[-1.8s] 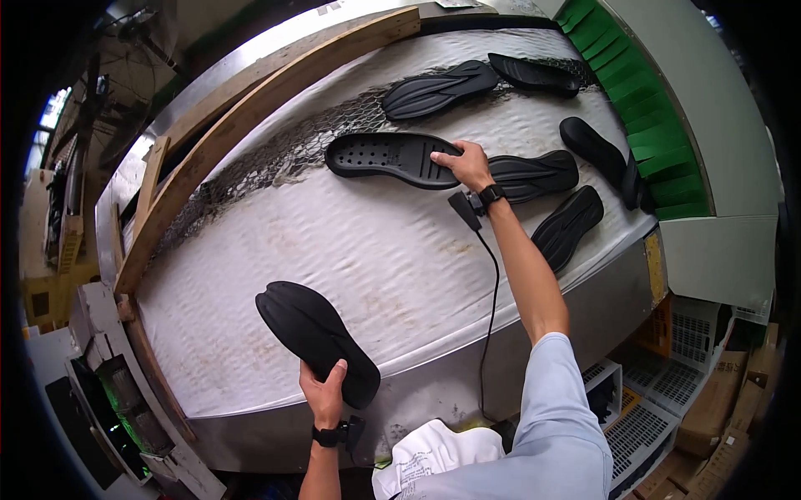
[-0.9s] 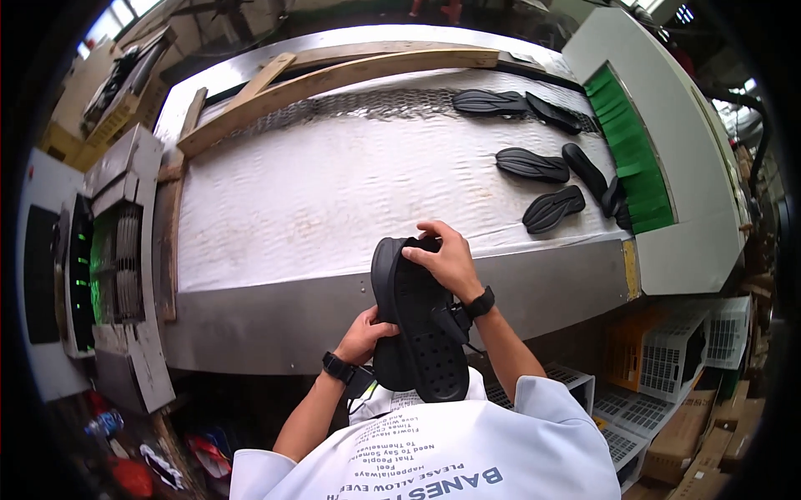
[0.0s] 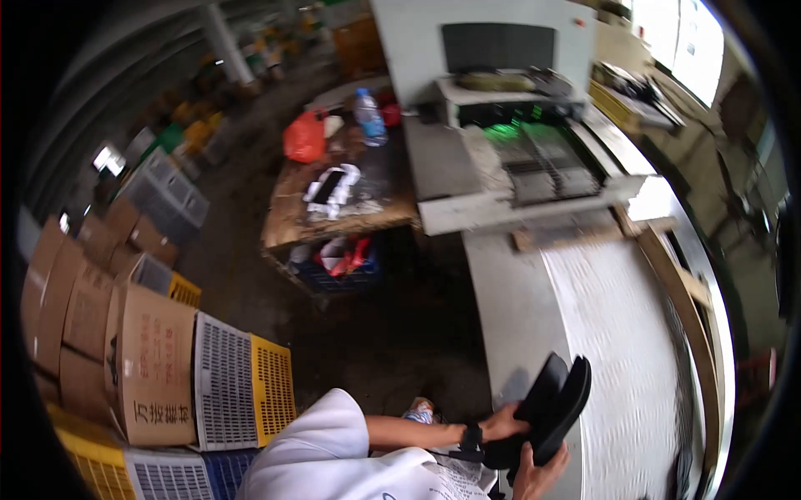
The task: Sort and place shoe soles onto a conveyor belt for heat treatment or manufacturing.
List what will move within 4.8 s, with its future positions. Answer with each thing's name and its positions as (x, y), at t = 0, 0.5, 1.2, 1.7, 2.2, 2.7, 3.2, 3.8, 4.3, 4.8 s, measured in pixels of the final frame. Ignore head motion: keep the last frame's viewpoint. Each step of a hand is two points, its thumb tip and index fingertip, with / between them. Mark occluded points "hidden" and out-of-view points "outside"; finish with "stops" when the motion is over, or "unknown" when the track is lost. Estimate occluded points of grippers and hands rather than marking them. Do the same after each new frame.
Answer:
black shoe sole: (533, 405) (523, 296) (535, 177) (519, 137) (519, 133) hidden hidden hidden hidden hidden
black shoe sole: (562, 414) (541, 294) (580, 265) (573, 164) (558, 146) hidden hidden hidden hidden hidden
black shoe sole: outside outside outside outside outside outside outside outside (596, 471) (587, 456)
black shoe sole: outside outside outside outside outside outside outside outside outside (617, 461)
left hand: (530, 428)/(534, 411) (524, 334)/(526, 319) (537, 167)/(525, 170) (530, 165)/(524, 148) (509, 237)/(514, 234) (567, 344)/(572, 344) (574, 429)/(578, 430) (579, 470)/(582, 468) outside/(599, 485) (593, 477)/(595, 464)
right hand: (532, 451)/(564, 440) (529, 350)/(547, 334) (568, 304)/(586, 299) (566, 194)/(587, 188) (558, 190)/(578, 188) (560, 414)/(565, 421) (578, 464)/(582, 469) outside outside (622, 494)/(642, 482)

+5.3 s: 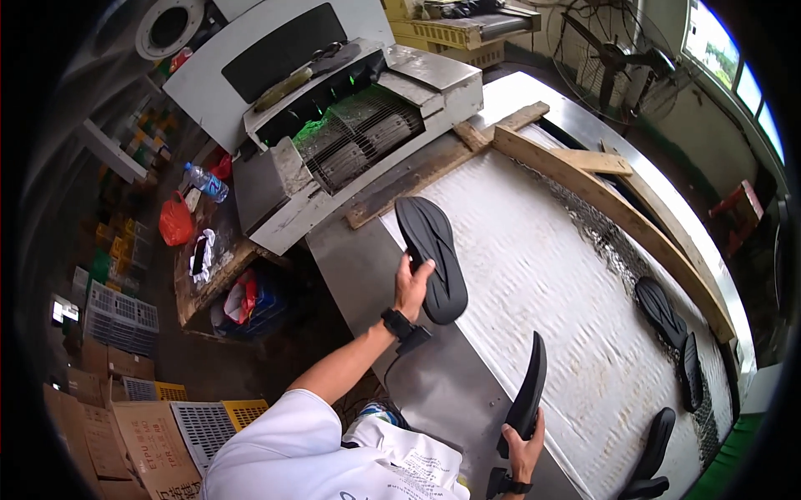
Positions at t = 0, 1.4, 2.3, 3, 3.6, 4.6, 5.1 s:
black shoe sole: (432, 256) (306, 131) hidden hidden hidden hidden hidden
black shoe sole: (527, 394) (367, 114) hidden hidden hidden hidden hidden
black shoe sole: (643, 489) hidden (640, 460) (601, 413) (501, 307) (310, 129) (310, 129)
black shoe sole: (653, 446) (653, 446) (653, 446) (653, 446) (591, 405) (384, 260) (360, 123)
left hand: (430, 262)/(424, 248) (350, 270)/(353, 259) (500, 401)/(511, 397) (576, 411)/(570, 407) (488, 322)/(483, 305) (365, 267)/(392, 248) (357, 135)/(359, 142)
right hand: (507, 429)/(538, 410) (368, 132)/(384, 115) (604, 458)/(623, 467) (608, 450)/(621, 453) (582, 435)/(585, 432) (400, 251)/(419, 256) (439, 290)/(453, 288)

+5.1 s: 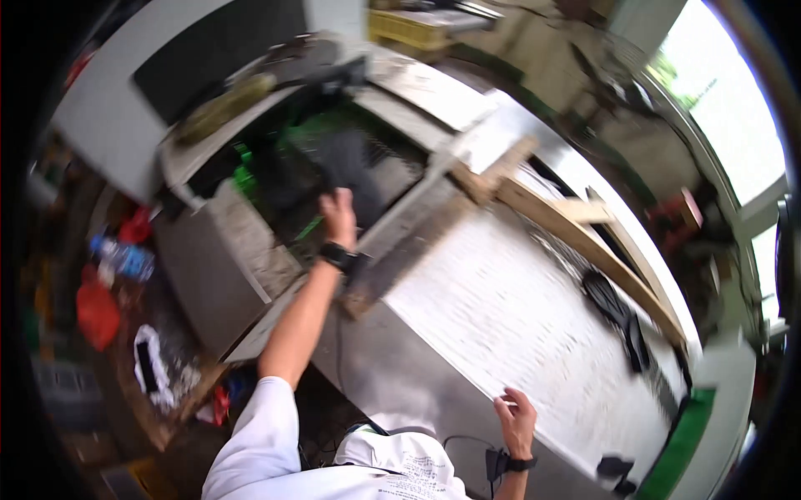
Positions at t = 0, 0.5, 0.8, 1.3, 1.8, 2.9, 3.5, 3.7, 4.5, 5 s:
black shoe sole: (636, 343) (636, 343) (636, 343) (622, 326) (573, 369) (549, 356) (535, 399) (480, 374) (280, 189) (280, 189)
black shoe sole: (603, 296) (603, 296) (603, 296) (603, 296) (603, 296) (566, 372) (547, 406) (526, 386) (448, 344) (396, 217)
left hand: (343, 189)/(340, 195) (455, 343)/(463, 330) (504, 407)/(509, 399) (528, 414)/(532, 406) (552, 407)/(542, 388) (523, 404)/(530, 366) (529, 416)/(522, 396) (467, 389)/(470, 373) (371, 263)/(361, 245) (402, 226)/(399, 227)
right hand: (498, 400)/(506, 391) (547, 423)/(553, 420) (609, 389)/(615, 386) (615, 354)/(636, 340) (569, 411)/(555, 406) (550, 392)/(568, 383) (529, 429)/(531, 408) (515, 418)/(512, 399) (442, 374)/(465, 353) (447, 384)/(477, 363)

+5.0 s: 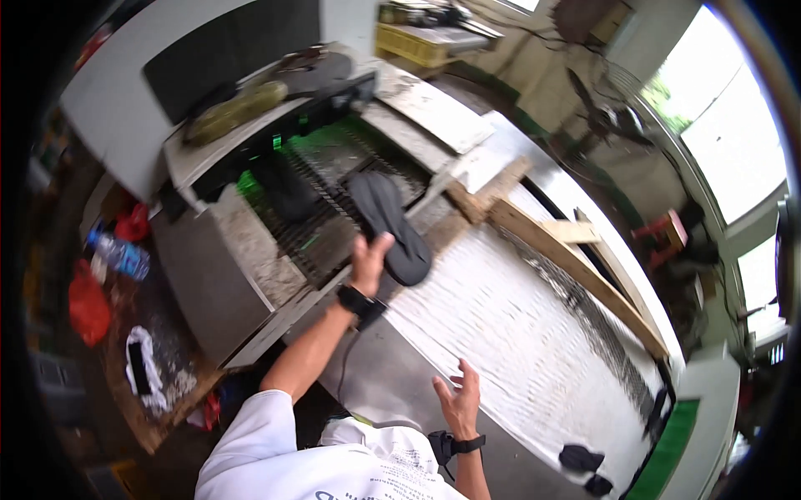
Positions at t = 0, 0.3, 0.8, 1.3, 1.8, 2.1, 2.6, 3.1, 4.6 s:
black shoe sole: (390, 227) (308, 173) hidden hidden hidden hidden hidden hidden hidden
black shoe sole: (579, 459) (579, 459) (579, 459) (550, 432) (545, 435) (550, 434) (541, 416) (362, 242) hidden
black shoe sole: (598, 485) (598, 485) (598, 485) (598, 485) (598, 485) (600, 474) (613, 453) (542, 417) hidden
left hand: (395, 236)/(391, 237) (330, 188)/(312, 178) (476, 415)/(482, 409) (528, 460)/(528, 454) (554, 431)/(551, 431) (557, 435)/(552, 428) (547, 420)/(537, 409) (352, 234)/(333, 234) (401, 264)/(401, 250)
right hand: (437, 382)/(464, 362) (445, 403)/(464, 393) (556, 470)/(567, 470) (578, 433)/(576, 437) (572, 465)/(567, 462) (573, 464)/(591, 468) (617, 478)/(612, 475) (566, 448)/(555, 443) (478, 434)/(481, 429)

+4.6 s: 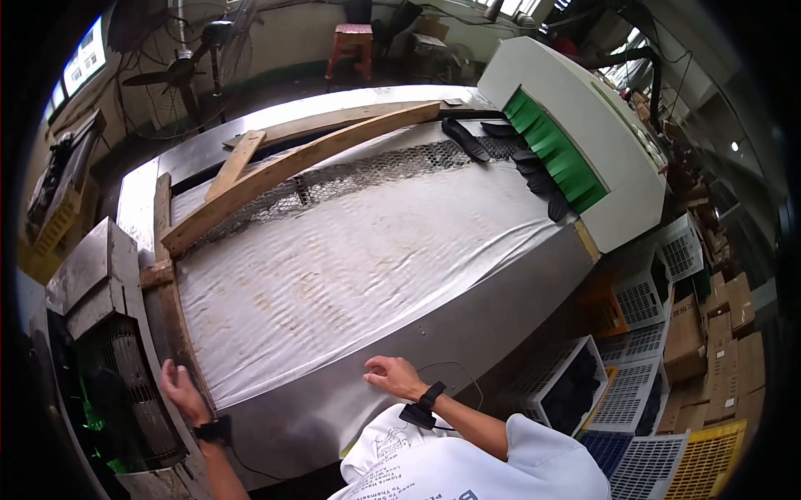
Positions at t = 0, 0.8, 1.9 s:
left hand: (178, 372)/(167, 365) (406, 303)/(401, 295) (467, 270)/(459, 266)
right hand: (364, 377)/(366, 367) (408, 354)/(397, 356) (464, 231)/(460, 229)

